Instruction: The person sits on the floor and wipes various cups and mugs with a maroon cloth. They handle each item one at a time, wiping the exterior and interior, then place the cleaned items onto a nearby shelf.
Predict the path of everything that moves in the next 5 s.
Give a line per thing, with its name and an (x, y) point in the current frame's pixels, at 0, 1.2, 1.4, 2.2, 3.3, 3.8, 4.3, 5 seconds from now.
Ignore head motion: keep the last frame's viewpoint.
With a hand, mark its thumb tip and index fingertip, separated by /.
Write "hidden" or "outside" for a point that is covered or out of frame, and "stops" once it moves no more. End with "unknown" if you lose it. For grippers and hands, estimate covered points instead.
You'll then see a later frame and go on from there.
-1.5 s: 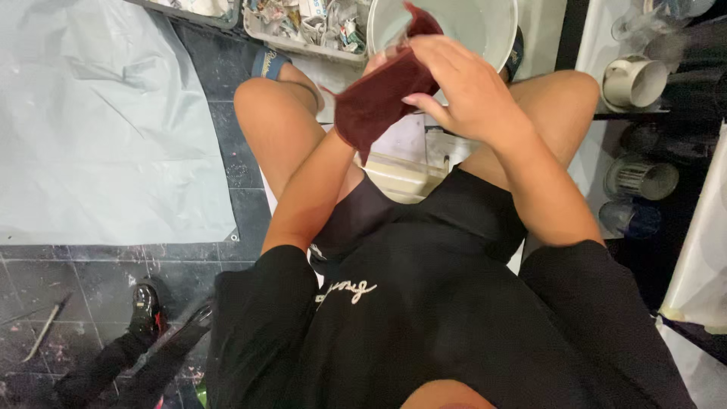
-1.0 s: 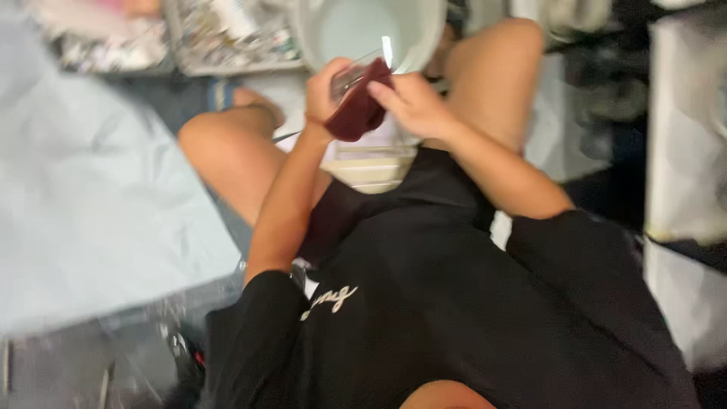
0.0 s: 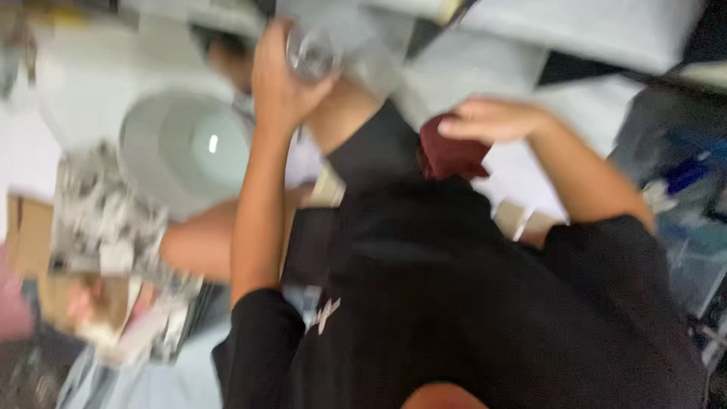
maroon cloth: (452, 150) (481, 65) (469, 49) (496, 135) (324, 145) (238, 207) (281, 241) (285, 234)
clear drinking glass: (311, 51) hidden hidden hidden (279, 89) stops
round shiny metal lid: hidden hidden hidden (464, 80) (207, 166) (275, 207) (280, 189) (280, 187)
left hand: (338, 62)/(291, 14) (373, 60)/(361, 22) (384, 85)/(378, 48) (423, 139)/(421, 97) (221, 165)/(199, 162) (256, 227)/(269, 185) (300, 188)/(279, 189) (296, 186)/(293, 188)
right hand: (455, 122)/(458, 139) (509, 11)/(481, 22) outside/(477, 6) (484, 93)/(475, 112) (338, 141)/(310, 116) (256, 212)/(199, 176) (301, 225)/(273, 228) (290, 224)/(281, 217)

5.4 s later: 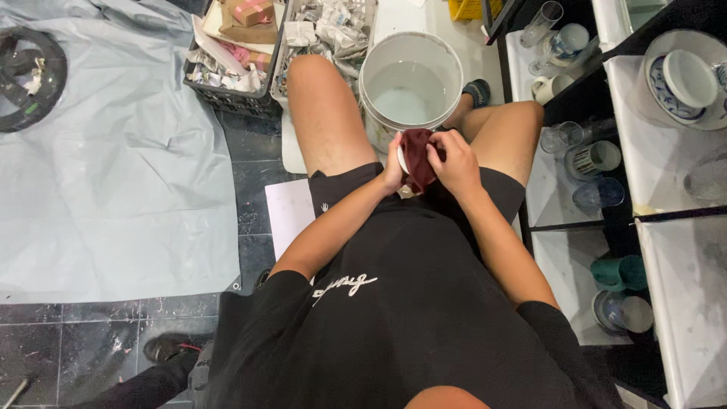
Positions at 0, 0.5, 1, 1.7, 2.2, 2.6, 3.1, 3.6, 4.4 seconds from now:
maroon cloth: (418, 158) (407, 170) (402, 159) (461, 125) (478, 117) (475, 132) (495, 131) (439, 121) (389, 143)
round shiny metal lid: (404, 157) (405, 140) (405, 147) (389, 129) (415, 132) (425, 139) (412, 133) hidden hidden
left hand: (396, 132)/(426, 135) (386, 134)/(422, 146) (385, 139)/(411, 146) (351, 114)/(387, 104) (384, 103)/(443, 105) (404, 113)/(447, 117) (386, 107)/(441, 125) (399, 130)/(426, 129) (399, 136)/(406, 126)
right hand: (428, 147)/(433, 139) (416, 166)/(420, 155) (413, 164)/(407, 146) (489, 125)/(480, 120) (493, 143)/(482, 119) (463, 144)/(492, 125) (552, 153)/(552, 142) (431, 179)/(419, 157) (428, 186)/(424, 173)

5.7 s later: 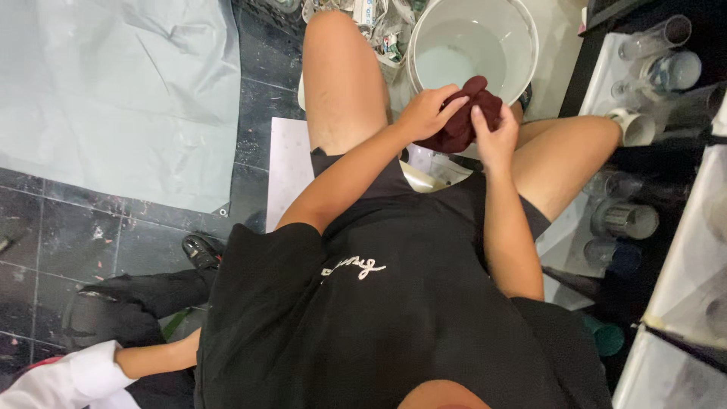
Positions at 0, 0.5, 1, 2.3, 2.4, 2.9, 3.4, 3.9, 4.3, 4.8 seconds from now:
maroon cloth: (463, 116) (456, 105) (445, 109) (456, 101) (452, 105) (454, 107) (464, 114) (493, 137) (524, 178) (547, 301)
round shiny metal lid: hidden hidden hidden hidden hidden hidden hidden (487, 120) (532, 141) hidden
left hand: (464, 101)/(459, 98) (449, 110)/(444, 99) (441, 83)/(441, 75) (452, 94)/(445, 80) (453, 90)/(446, 82) (446, 92)/(441, 73) (467, 120)/(467, 106) (510, 128)/(493, 125) (536, 135)/(518, 132) (574, 207)/(588, 206)
right hand: (476, 109)/(482, 100) (456, 113)/(477, 90) (464, 99)/(469, 86) (451, 104)/(467, 88) (453, 102)/(464, 90) (457, 105)/(472, 88) (459, 105)/(461, 100) (467, 120)/(471, 116) (504, 163)/(525, 146) (541, 276)/(554, 280)

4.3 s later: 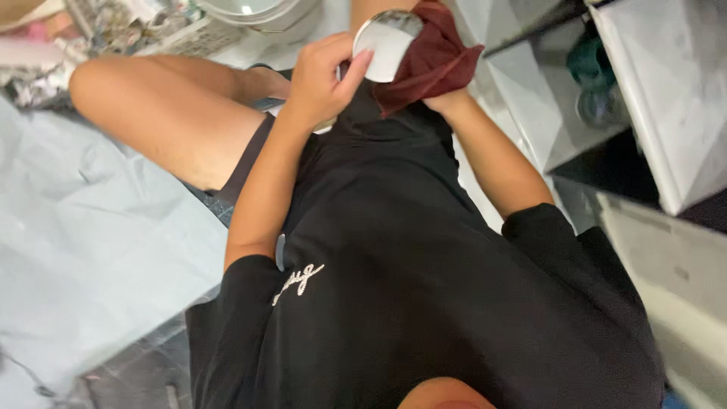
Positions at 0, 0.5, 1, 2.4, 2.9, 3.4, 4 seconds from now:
maroon cloth: (432, 62) (548, 153) (562, 179) (598, 169) (411, 73) (374, 76) (349, 90)
round shiny metal lid: (386, 45) hidden hidden hidden (492, 121) stops
teal plastic mug: (591, 62) hidden hidden (611, 86) hidden hidden (292, 121)
left hand: (373, 51)/(357, 60) (515, 30)/(529, 15) (556, 16)/(529, 17) (565, 130)/(609, 41) unknown
right hand: (402, 66)/(406, 32) (525, 134)/(539, 129) (546, 159)/(572, 143) (573, 161)/(578, 158) (402, 55)/(397, 32) (374, 70)/(369, 50) (338, 99)/(313, 84)

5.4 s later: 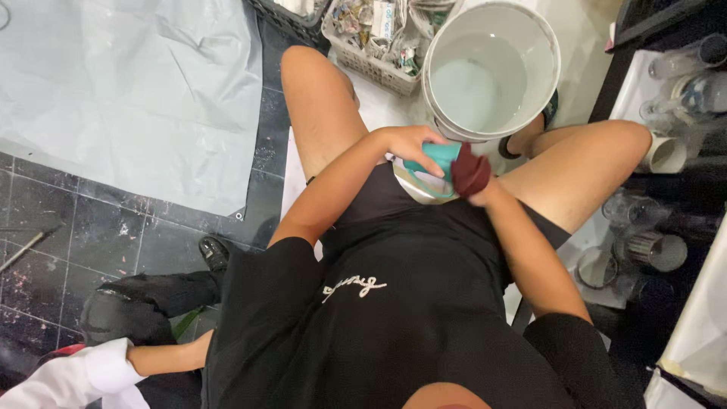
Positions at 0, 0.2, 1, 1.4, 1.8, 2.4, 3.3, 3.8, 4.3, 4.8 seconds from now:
maroon cloth: (469, 172) (473, 162) (484, 157) (501, 162) (481, 164) (478, 152) (478, 163) (512, 153) (590, 263) (603, 334)
teal plastic mug: (437, 159) (447, 158) (465, 126) (469, 135) (450, 133) (466, 132) (461, 142) (495, 90) outside outside
left hand: (435, 176)/(450, 158) (438, 177)/(458, 137) (444, 112)/(447, 113) (460, 153)/(465, 120) (437, 118)/(444, 133) (429, 156)/(451, 127) (429, 167)/(446, 131) (436, 117)/(429, 77) (596, 217)/(606, 193) (649, 269)/(688, 245)
right hand: (452, 175)/(443, 162) (457, 170)/(453, 156) (459, 143)/(457, 139) (487, 146)/(495, 139) (462, 147)/(467, 134) (464, 137)/(455, 144) (451, 155)/(444, 146) (503, 155)/(494, 130) (576, 269)/(579, 240) (599, 333)/(598, 311)

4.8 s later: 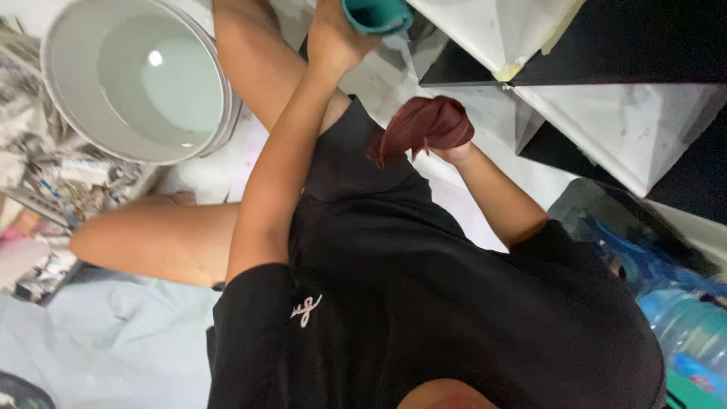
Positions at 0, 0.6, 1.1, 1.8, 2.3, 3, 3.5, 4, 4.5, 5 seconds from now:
maroon cloth: (423, 128) (424, 131) (495, 130) (495, 101) (508, 137) (182, 203) (162, 182) (238, 160) (207, 141) (268, 159)
teal plastic mug: (376, 14) (372, 21) (251, 108) (251, 108) (251, 108) (251, 108) (251, 108) (251, 108) (251, 108) hidden
blue and white ceramic cup: hidden hidden hidden hidden (494, 98) (131, 212) (124, 189) (198, 150) (159, 145) (210, 138)
left hand: (381, 35)/outside (367, 32)/(349, 2) (358, 40)/(341, 9) (385, 93)/(391, 67) (386, 95)/(391, 76) (62, 371)/(64, 368) (155, 290)/(157, 290) (179, 275)/(180, 275) (131, 224)/(129, 219) (170, 221)/(170, 219)
right hand: (418, 135)/(400, 121) (429, 118)/(402, 124) (517, 108)/(491, 102) (502, 86)/(517, 76) (487, 126)/(502, 118) (160, 212)/(164, 203) (145, 177)/(148, 172) (218, 132)/(218, 129) (191, 127)/(194, 118) (232, 143)/(228, 139)

